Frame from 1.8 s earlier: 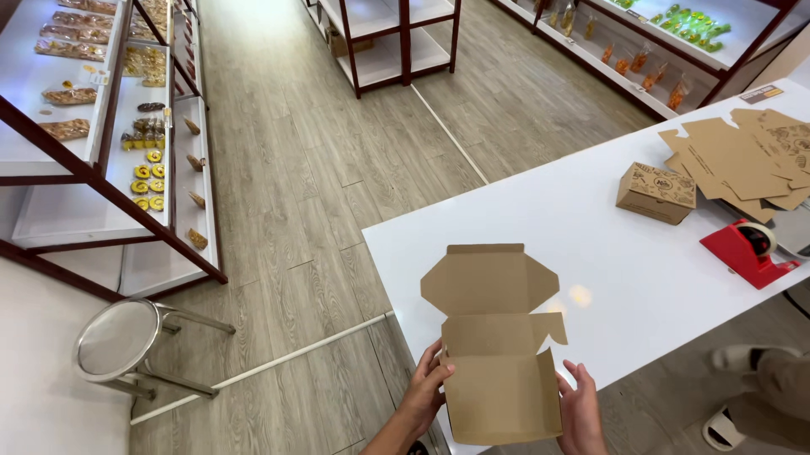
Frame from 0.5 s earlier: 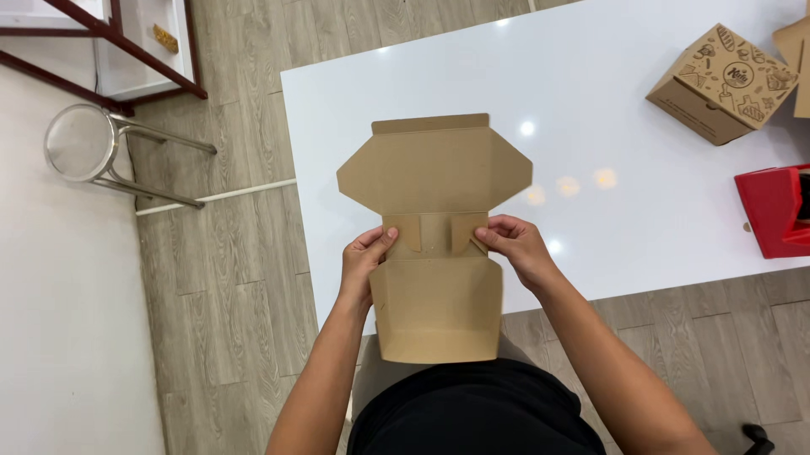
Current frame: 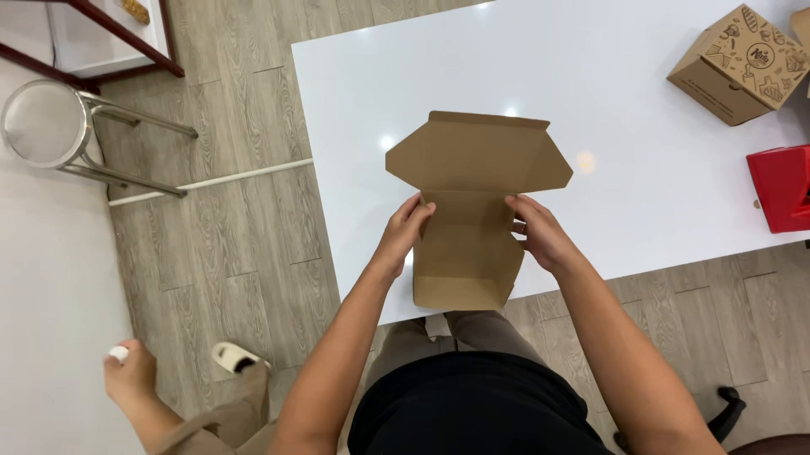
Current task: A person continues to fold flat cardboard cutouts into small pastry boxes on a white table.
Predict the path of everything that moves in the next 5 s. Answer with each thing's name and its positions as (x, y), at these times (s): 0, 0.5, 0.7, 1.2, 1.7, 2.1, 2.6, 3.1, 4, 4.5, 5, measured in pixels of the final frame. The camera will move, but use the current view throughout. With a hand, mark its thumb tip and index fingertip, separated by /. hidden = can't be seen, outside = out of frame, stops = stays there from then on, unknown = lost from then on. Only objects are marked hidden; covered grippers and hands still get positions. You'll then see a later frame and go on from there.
brown cardboard pastry box with lid flaps: (471, 212) (497, 229) (522, 206) (539, 181) (501, 201) (461, 213) (453, 221) (463, 215) (451, 188) (489, 197) (508, 219)
left hand: (446, 195)/(428, 190) (453, 228)/(449, 208) (474, 181)/(460, 163) (527, 247)/(514, 255) (488, 236)/(488, 252) (460, 232)/(465, 247) (457, 236)/(465, 232) (450, 262)/(451, 221) (485, 240)/(482, 224) (436, 243)/(406, 212) (445, 261)/(450, 229)
right hand: (506, 195)/(504, 196) (534, 209)/(539, 205) (567, 206)/(554, 212) (584, 190)/(573, 188) (530, 202)/(527, 187) (481, 214)/(479, 210) (469, 225)/(469, 221) (478, 225)/(477, 223) (491, 227)/(479, 208) (519, 254)/(514, 237) (464, 199)/(463, 201)

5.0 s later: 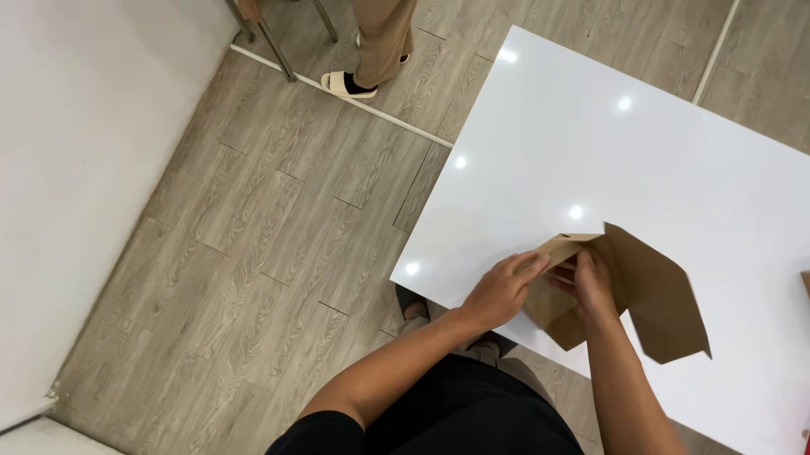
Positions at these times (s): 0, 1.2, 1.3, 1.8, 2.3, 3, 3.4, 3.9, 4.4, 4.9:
brown cardboard pastry box with lid flaps: (607, 288) (592, 219) (592, 221) (618, 239) (648, 222) (649, 243) (655, 239) (662, 259) (613, 246) (580, 283)
left hand: (523, 283)/(549, 260) (564, 278)/(555, 209) (560, 275)/(551, 207) (559, 282)/(576, 207) (584, 267)/(613, 214) (588, 275)/(599, 212) (596, 292)/(616, 233) (602, 292)/(620, 235) (560, 248)/(550, 200) (544, 288)/(520, 265)
right hand: (582, 246)/(571, 247) (661, 241)/(636, 221) (637, 241)/(634, 236) (628, 268)/(642, 268) (651, 277)/(667, 276) (646, 270)/(655, 276) (652, 265)/(681, 268) (640, 272)/(647, 286) (641, 302)/(645, 301) (622, 308)/(642, 282)

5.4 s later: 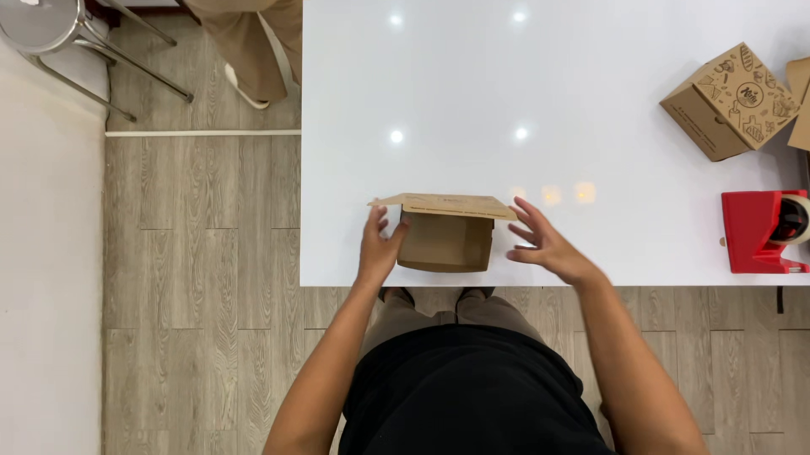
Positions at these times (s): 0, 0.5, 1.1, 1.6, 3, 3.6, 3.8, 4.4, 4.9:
brown cardboard pastry box with lid flaps: (445, 231) (448, 219) (452, 231) (459, 240) (470, 268) (445, 243) (444, 237) (453, 223) (455, 230)
left hand: (410, 222)/(378, 205) (411, 179)/(409, 148) (398, 173)/(405, 177) (419, 179)/(417, 164) (415, 189)/(411, 175) (416, 211)/(432, 180) (402, 198)/(417, 185) (419, 188)/(421, 175) (429, 184)/(433, 180)
right hand: (501, 256)/(521, 195) (492, 198)/(495, 159) (520, 185)/(496, 167) (493, 194)/(497, 191) (509, 177)/(511, 158) (503, 206)/(487, 191) (504, 194)/(490, 184) (496, 173)/(498, 164) (489, 177)/(494, 175)

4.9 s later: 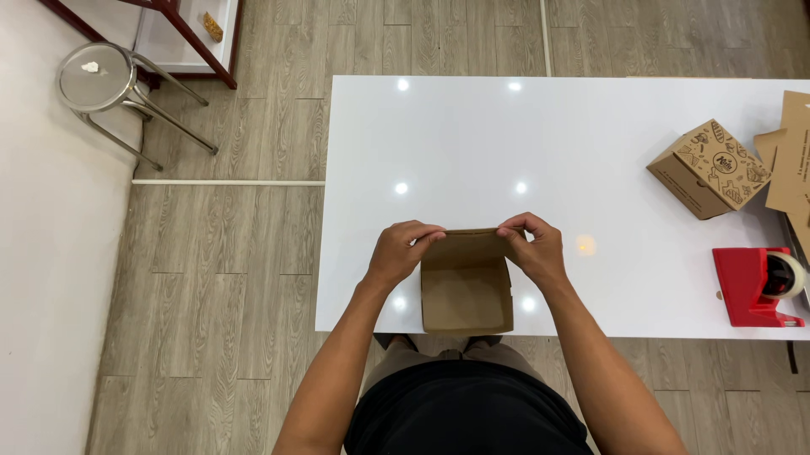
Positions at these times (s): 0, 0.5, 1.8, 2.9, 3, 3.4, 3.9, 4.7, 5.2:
brown cardboard pastry box with lid flaps: (466, 278) (453, 279) (472, 254) (468, 273) (466, 271) stops
left hand: (442, 236)/(446, 233) (460, 235)/(462, 224) (443, 289)/(420, 244) (444, 320)/(437, 284) (443, 315)/(431, 279) (441, 313)/(425, 279) (444, 314)/(431, 275) stops
right hand: (495, 230)/(500, 229) (490, 234)/(491, 233) (509, 292)/(523, 250) (517, 304)/(522, 271) (516, 302)/(521, 270) (513, 301)/(516, 273) (514, 295)/(516, 268) (512, 287)/(512, 263) (512, 284)/(507, 272)

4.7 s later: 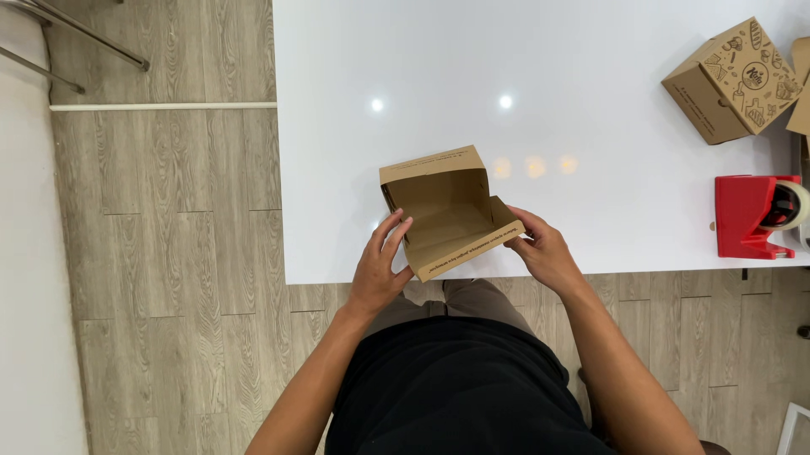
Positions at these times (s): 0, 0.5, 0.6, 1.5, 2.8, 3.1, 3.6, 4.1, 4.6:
brown cardboard pastry box with lid flaps: (445, 211) (445, 210) (446, 209) (446, 210) (446, 218) (450, 221) (462, 215) (476, 222) (458, 239)
left hand: (423, 261)/(411, 218) (426, 260)/(413, 217) (427, 261)/(414, 217) (434, 263)/(417, 219) (420, 251)/(412, 222) (426, 251)/(411, 221) (441, 241)/(432, 220) (448, 252)/(430, 216) (452, 265)/(430, 214)
right hand: (501, 232)/(502, 203) (501, 228)/(496, 214) (503, 228)/(498, 214) (507, 228)/(495, 223) (435, 266)/(426, 236) (447, 247)/(443, 222) (449, 238)/(447, 225) (444, 234)/(440, 214) (458, 242)/(470, 195)

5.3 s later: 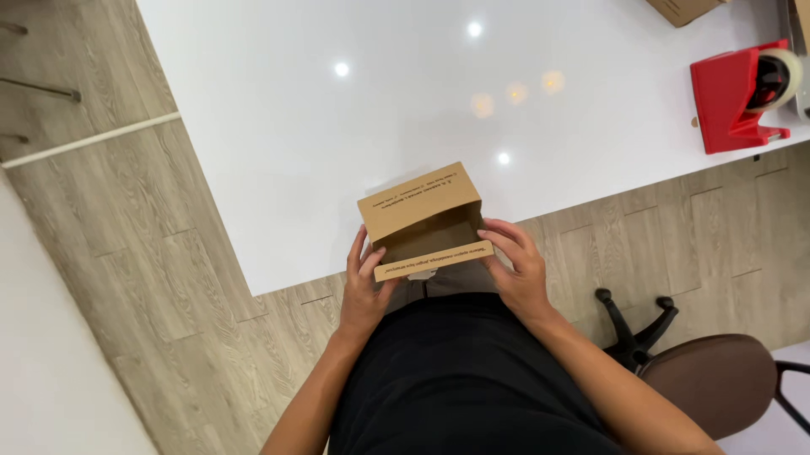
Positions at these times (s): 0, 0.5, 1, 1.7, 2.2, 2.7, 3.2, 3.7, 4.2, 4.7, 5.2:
brown cardboard pastry box with lid flaps: (425, 224) (412, 216) (418, 208) (421, 207) (424, 205) (425, 202) (420, 202) (418, 200) (422, 200) (415, 200) (411, 200)
left hand: (404, 272)/(383, 245) (384, 262)/(347, 231) (385, 254)/(350, 221) (386, 249)/(352, 215) (385, 247)/(353, 213) (387, 245)/(354, 210) (386, 246)/(353, 213) (385, 244)/(351, 211) (387, 246)/(352, 210) (390, 247)/(355, 211) (386, 244)/(347, 210)
right hand: (477, 250)/(482, 230) (474, 254)/(470, 246) (481, 244)/(477, 238) (483, 248)/(478, 249) (485, 246)/(480, 247) (490, 246)/(480, 251) (487, 246)/(474, 251) (477, 243)/(476, 246) (481, 238)/(478, 239) (478, 237)/(469, 231) (476, 238)/(468, 235)

